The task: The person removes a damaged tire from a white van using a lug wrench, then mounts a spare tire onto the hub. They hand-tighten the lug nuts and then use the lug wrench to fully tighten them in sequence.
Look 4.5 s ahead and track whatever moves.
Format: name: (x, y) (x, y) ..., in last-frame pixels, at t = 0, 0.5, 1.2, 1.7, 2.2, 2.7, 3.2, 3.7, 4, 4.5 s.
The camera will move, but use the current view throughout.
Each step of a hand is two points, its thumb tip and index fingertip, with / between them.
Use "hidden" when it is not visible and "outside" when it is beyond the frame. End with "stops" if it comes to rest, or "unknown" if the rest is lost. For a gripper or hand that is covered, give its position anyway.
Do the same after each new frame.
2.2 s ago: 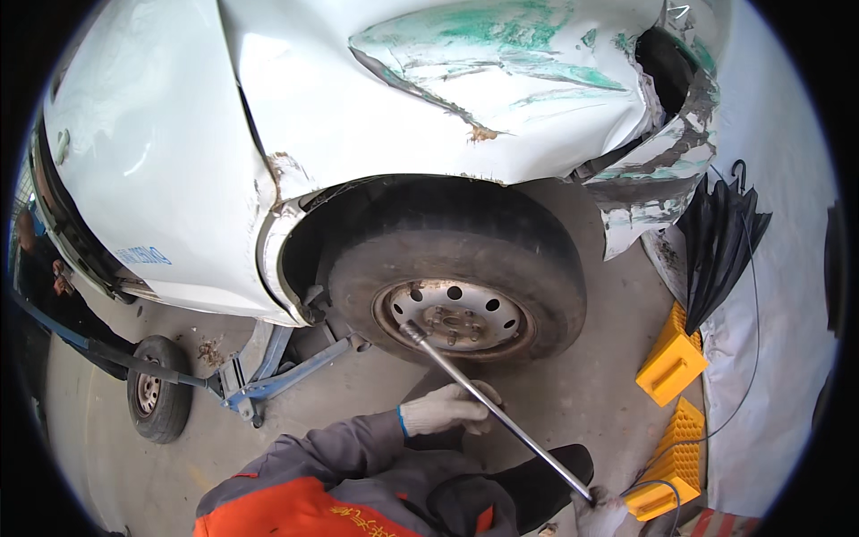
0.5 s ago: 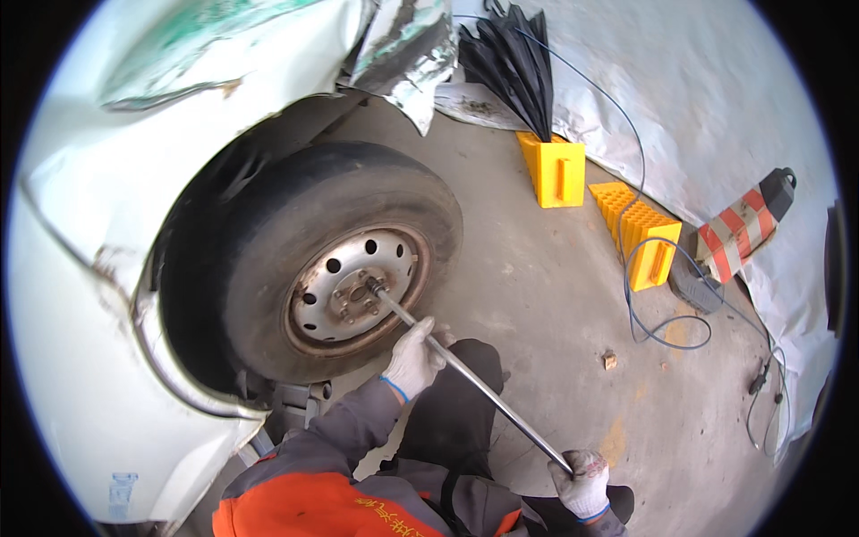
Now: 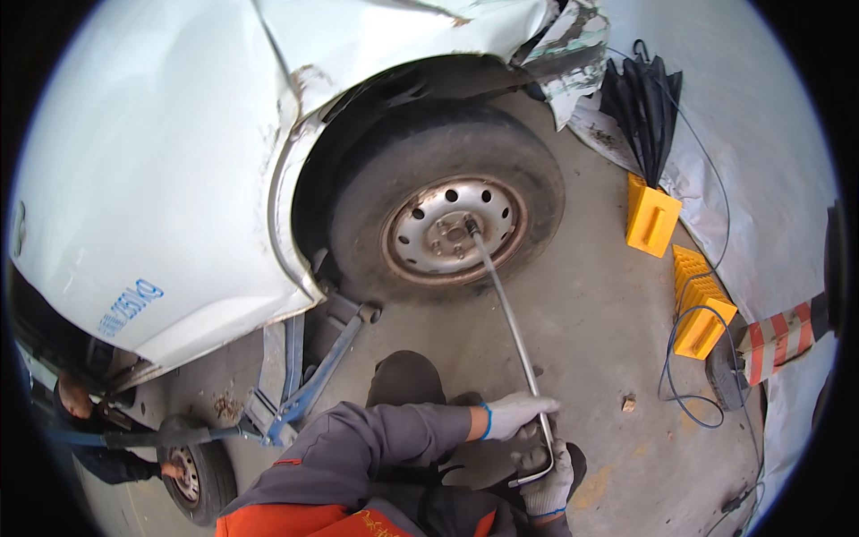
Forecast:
long L-shaped metal lug wrench: (521, 349) (530, 342) (527, 338) (536, 332) (538, 324) (531, 331) (538, 346) (525, 350) (524, 347) (520, 343)
left hand: (556, 404)/(553, 422) (564, 379)/(562, 397) (557, 367)/(556, 394) (583, 400)/(585, 419) (577, 375)/(577, 397) (565, 373)/(568, 396) (561, 370)/(564, 389) (550, 373)/(550, 390) stops
right hand: (558, 454)/(543, 446) (564, 468)/(559, 448) (592, 463)/(609, 433) (570, 475)/(572, 456) (552, 469)/(579, 438) (543, 485)/(543, 473) (567, 471)/(565, 452) (546, 458)/(524, 455) (534, 475)/(547, 452) (583, 432)/(565, 429)

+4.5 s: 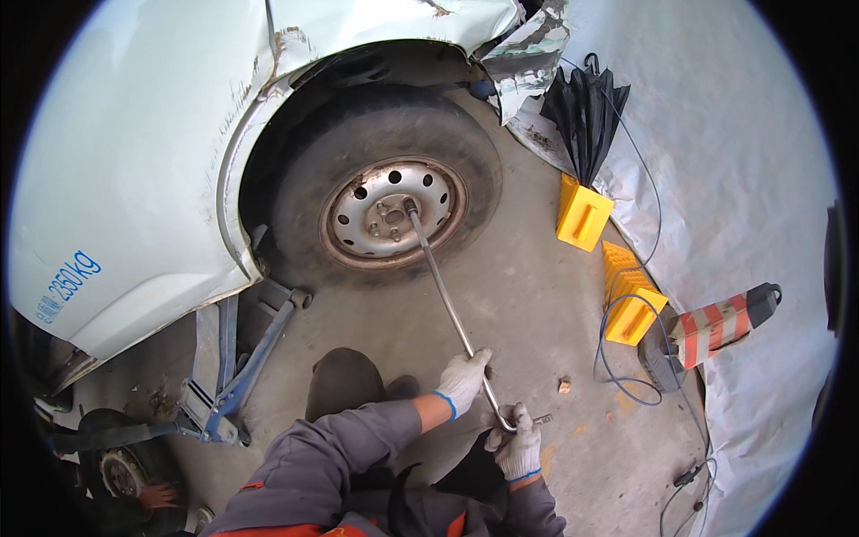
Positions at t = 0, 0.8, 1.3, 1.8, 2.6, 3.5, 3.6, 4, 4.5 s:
left hand: (487, 348)/(489, 369) (488, 347)/(491, 361) (485, 341)/(489, 357) (494, 338)/(497, 350) (488, 334)/(493, 344) (479, 354)/(484, 361) (478, 353)/(483, 360) (479, 347)/(484, 356) (488, 381)/(489, 385)
right hand: (527, 405)/(508, 404) (486, 428)/(490, 425) (468, 454)/(478, 429) (507, 421)/(508, 421) (539, 395)/(529, 394) (524, 426)/(514, 427) (521, 424)/(511, 426) (510, 420)/(508, 418) (508, 414)/(484, 419)

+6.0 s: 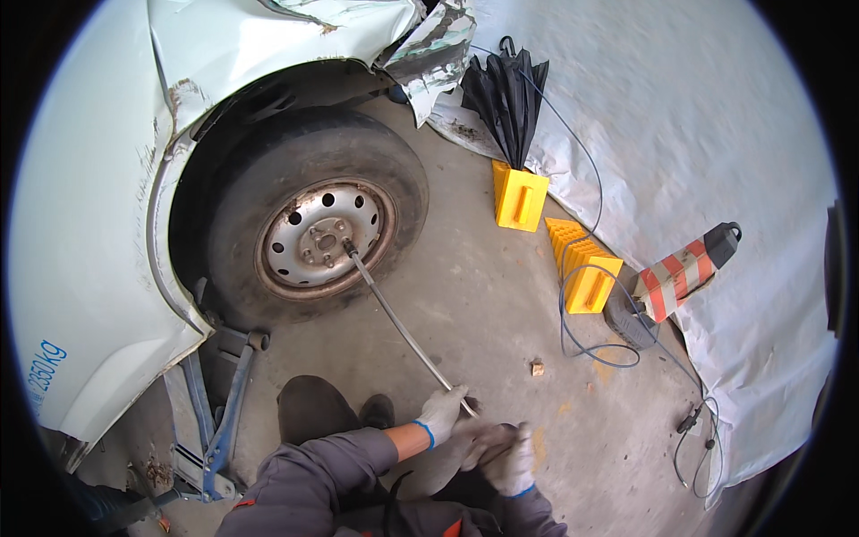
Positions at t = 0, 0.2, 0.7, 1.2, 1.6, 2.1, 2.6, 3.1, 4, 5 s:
long L-shaped metal lug wrench: (413, 344) (424, 340) (416, 341) (425, 342) (421, 345) (418, 342) (420, 340) (419, 344) (417, 342) (404, 362)
left hand: (463, 383)/(470, 394) (464, 376)/(467, 382) (454, 368)/(457, 375) (452, 360)/(457, 366) (447, 358)/(451, 366) (446, 359)/(448, 362) (448, 359)/(452, 362) (448, 360)/(451, 364) (444, 354)/(448, 365) (432, 377)/(433, 382)
right hand: (525, 424)/(478, 435) (478, 449)/(469, 442) (492, 439)/(483, 420) (466, 462)/(460, 460) (457, 467)/(447, 455) (480, 424)/(488, 413) (491, 422)/(499, 410) (475, 443)/(485, 420) (477, 418)/(481, 418) (467, 444)/(472, 439)

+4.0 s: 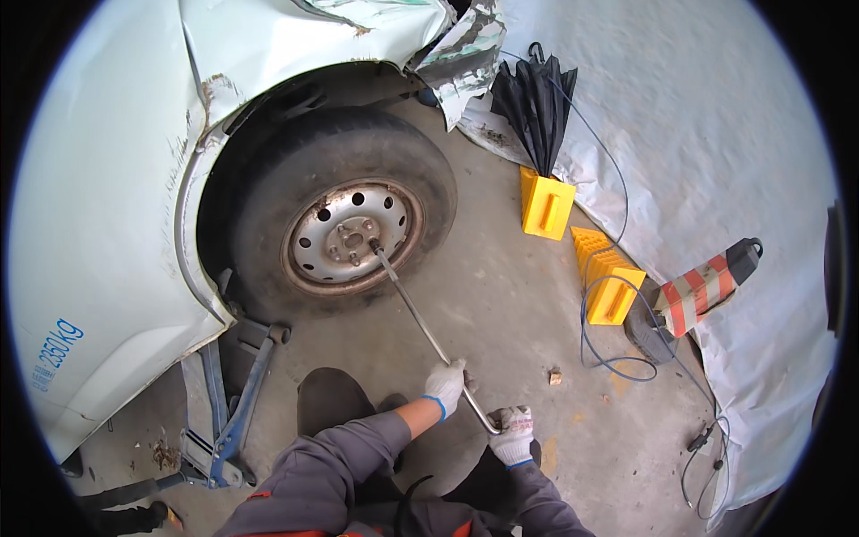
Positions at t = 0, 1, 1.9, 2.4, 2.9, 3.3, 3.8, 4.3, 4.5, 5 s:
long L-shaped metal lug wrench: (434, 342) (419, 361) (409, 370) (406, 372) (408, 365) (405, 364) (417, 362) (403, 357) (413, 366) (414, 355)
left hand: (459, 356)/(463, 366) (446, 377)/(447, 383) (443, 412)/(447, 417) (438, 414)/(439, 419) (450, 410)/(454, 415) (450, 407)/(454, 416) (449, 394)/(456, 404) (440, 387)/(445, 393) (444, 382)/(446, 389) (441, 375)/(442, 380)
right hand: (489, 420)/(493, 421) (478, 446)/(483, 441) (451, 450)/(420, 468) (438, 471)/(445, 464) (446, 491)/(425, 481) (449, 468)/(470, 441) (485, 454)/(484, 441) (467, 464)/(460, 450) (441, 484)/(437, 482) (480, 459)/(471, 450)

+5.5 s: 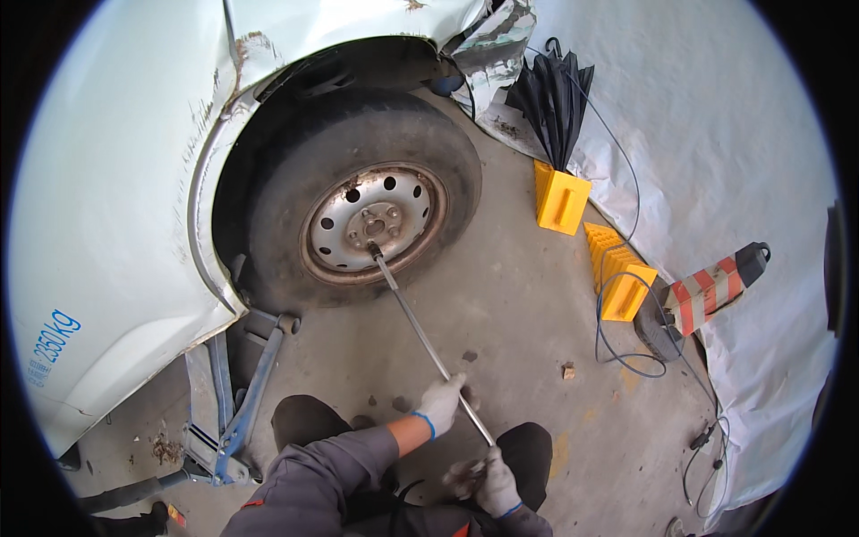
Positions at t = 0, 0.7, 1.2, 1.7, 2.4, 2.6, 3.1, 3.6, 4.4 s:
left hand: (463, 375)/(465, 383) (461, 373)/(463, 379) (455, 368)/(456, 373) (456, 361)/(460, 367) (455, 359)/(457, 366) (455, 355)/(458, 363) (447, 375)/(451, 384) (449, 361)/(451, 367) (466, 381)/(468, 388)
right hand: (492, 450)/(455, 467) (469, 475)/(465, 472) (504, 448)/(509, 426) (482, 463)/(488, 433) (498, 419)/(512, 428) (509, 420)/(521, 428) (503, 441)/(515, 458) (474, 466)/(476, 463) (464, 499)/(460, 489)

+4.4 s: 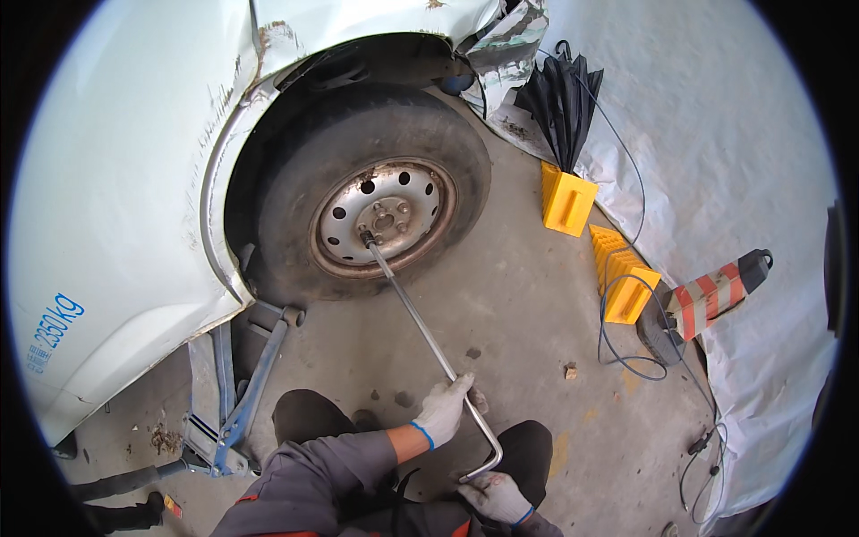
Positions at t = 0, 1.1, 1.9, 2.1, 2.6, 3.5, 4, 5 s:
long L-shaped metal lug wrench: (440, 356) (430, 345) (425, 346) (430, 353) (430, 350) (431, 348) (423, 343) (436, 338)
left hand: (470, 376)/(471, 383) (448, 349)/(452, 357) (442, 344)/(442, 348) (439, 343)/(439, 349) (458, 366)/(461, 371) (448, 340)/(450, 345) (439, 341)/(439, 345) (454, 349)/(454, 353)
right hand: (465, 494)/(461, 485) (513, 458)/(502, 437) (518, 449)/(515, 429) (468, 492)/(455, 475) (501, 470)/(464, 464) (473, 480)/(464, 471) (522, 440)/(521, 413) (487, 457)/(500, 458)

